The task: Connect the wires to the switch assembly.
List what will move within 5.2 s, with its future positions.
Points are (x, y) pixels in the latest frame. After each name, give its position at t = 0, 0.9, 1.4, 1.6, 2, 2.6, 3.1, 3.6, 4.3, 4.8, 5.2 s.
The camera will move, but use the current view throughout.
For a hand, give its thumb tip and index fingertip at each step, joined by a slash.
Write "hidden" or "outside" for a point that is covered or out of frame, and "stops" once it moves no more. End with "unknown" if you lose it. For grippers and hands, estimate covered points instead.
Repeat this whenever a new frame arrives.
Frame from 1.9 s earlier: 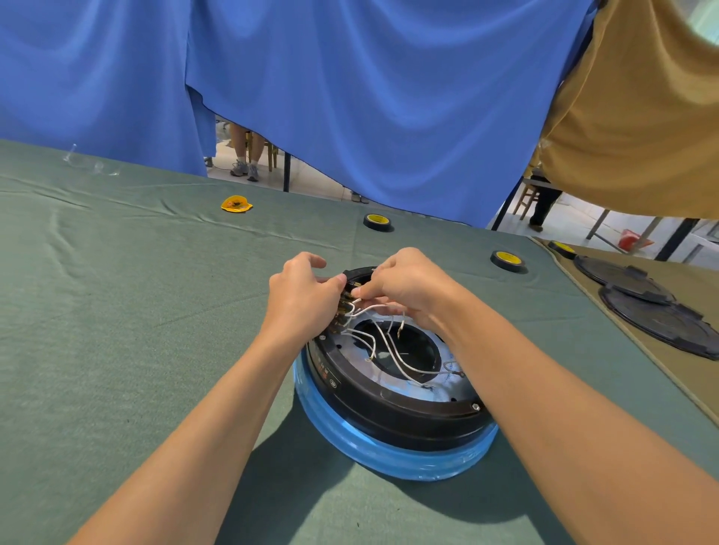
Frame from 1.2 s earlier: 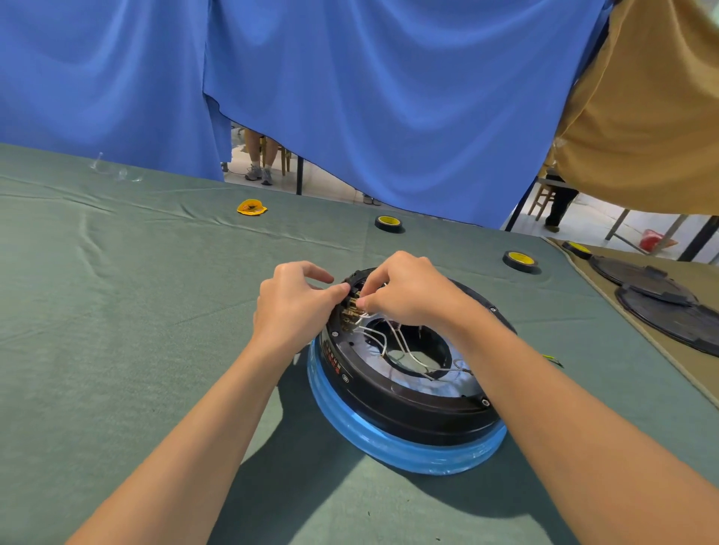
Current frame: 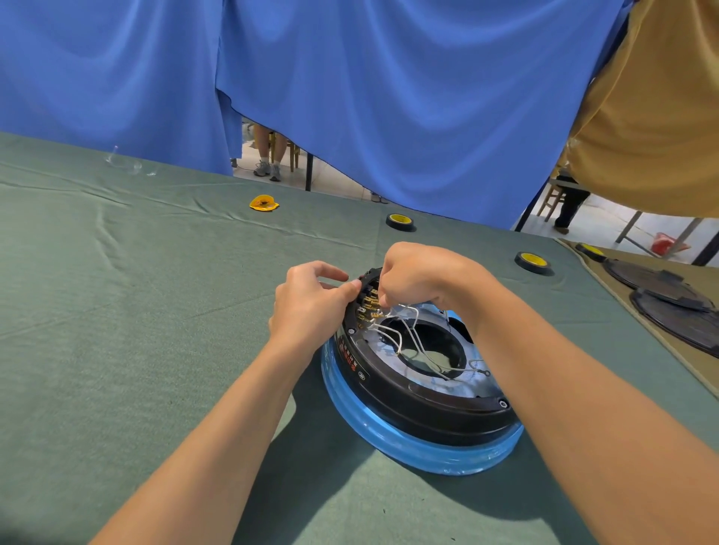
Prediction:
white wire: (411, 330) (411, 332) (411, 334) (411, 338) (410, 339) (407, 351) (413, 350) (387, 313) hidden hidden hidden
left hand: (360, 278)/(350, 277) (359, 277)/(348, 274) (359, 275)/(348, 277) (356, 273)/(342, 274) (353, 264)/(332, 277) (353, 270)/(330, 291) (353, 273)/(331, 293) (352, 269)/(329, 289) (349, 271)/(330, 293) (338, 281)/(329, 283) (340, 281)/(330, 284)
right hand: (382, 293)/(385, 297) (378, 291)/(390, 299) (385, 293)/(382, 294) (387, 289)/(384, 292) (376, 293)/(373, 295) (372, 294)/(376, 292) (363, 293)/(366, 287) (358, 315)/(364, 311) (356, 305)/(368, 303) (364, 308)/(368, 307) (364, 304)/(371, 304)

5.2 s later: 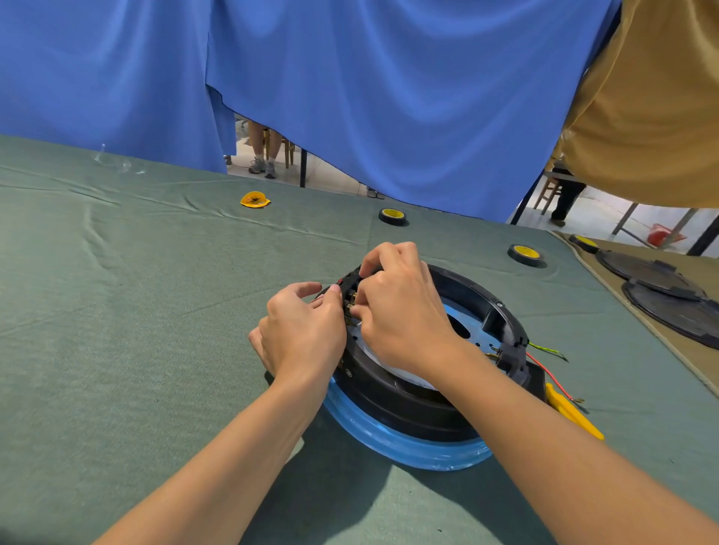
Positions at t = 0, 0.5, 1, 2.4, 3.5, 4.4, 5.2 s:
round black and blue cooker base: (421, 366) (417, 364) (413, 360) (394, 358) (399, 362) (391, 357) (388, 356)
white wire: hidden (401, 330) (353, 307) stops
green and yellow wire: (547, 349) (547, 349) hidden (525, 322) (490, 277) (463, 321) (465, 321)
left hand: (327, 277)/(318, 280) (335, 281)/(334, 274) (420, 280)/(402, 267) (476, 288)/(460, 261) (480, 272)/(479, 262) (449, 307)/(453, 313) (457, 307)/(465, 306)
right hand: (352, 299)/(359, 298) (382, 302)/(386, 290) (501, 291)/(493, 314) (540, 330)/(533, 315) (485, 276)/(485, 274) (489, 280)/(479, 300) (486, 282)/(474, 293)

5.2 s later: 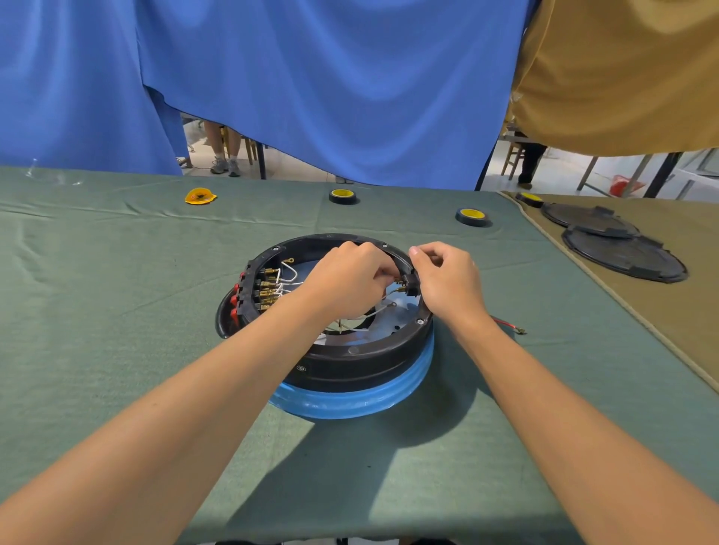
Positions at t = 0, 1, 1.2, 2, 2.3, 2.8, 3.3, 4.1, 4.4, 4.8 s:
green and yellow wire: (394, 282) hidden hidden hidden hidden (395, 280) (399, 279) (407, 278) (410, 278) (414, 278)
red wire: (507, 324) (507, 324) (507, 324) (507, 324) (507, 324) (507, 324) (507, 324) (507, 324) (507, 324) (456, 291)
left hand: (387, 270)/(398, 269) (391, 271)/(398, 273) (388, 269)/(398, 274) (392, 267)/(386, 270) (392, 278)/(388, 280) (382, 280)/(387, 282) (383, 270)/(391, 278) (385, 272)/(394, 280) (386, 271)/(397, 279) (379, 264)/(388, 270)
right hand: (413, 243)/(405, 255) (412, 246)/(404, 255) (411, 245)/(405, 257) (406, 248)/(404, 258) (408, 248)/(405, 259) (409, 250)/(406, 259) (412, 251)/(407, 260) (412, 251)/(406, 256) (414, 249)/(406, 256) (460, 287)/(468, 288)

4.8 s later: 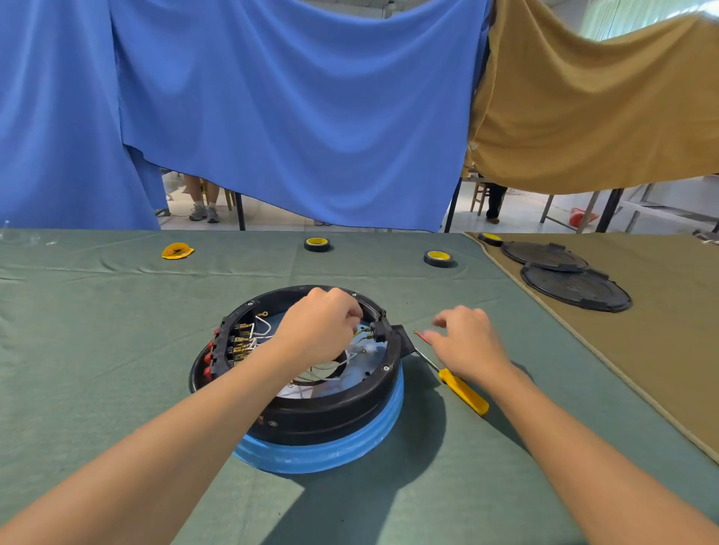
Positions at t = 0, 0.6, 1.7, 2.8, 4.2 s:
red wire: (421, 335) (402, 308) (364, 299) (366, 330) (368, 330)
left hand: (349, 313)/(358, 317) (366, 304)/(369, 284) (349, 294)/(354, 296) (356, 320)/(362, 319) (359, 321)/(364, 320)
right hand: (427, 329)/(435, 329) (414, 315)/(412, 319) (395, 299)/(387, 265) (403, 315)/(384, 302) (391, 307)/(385, 300)

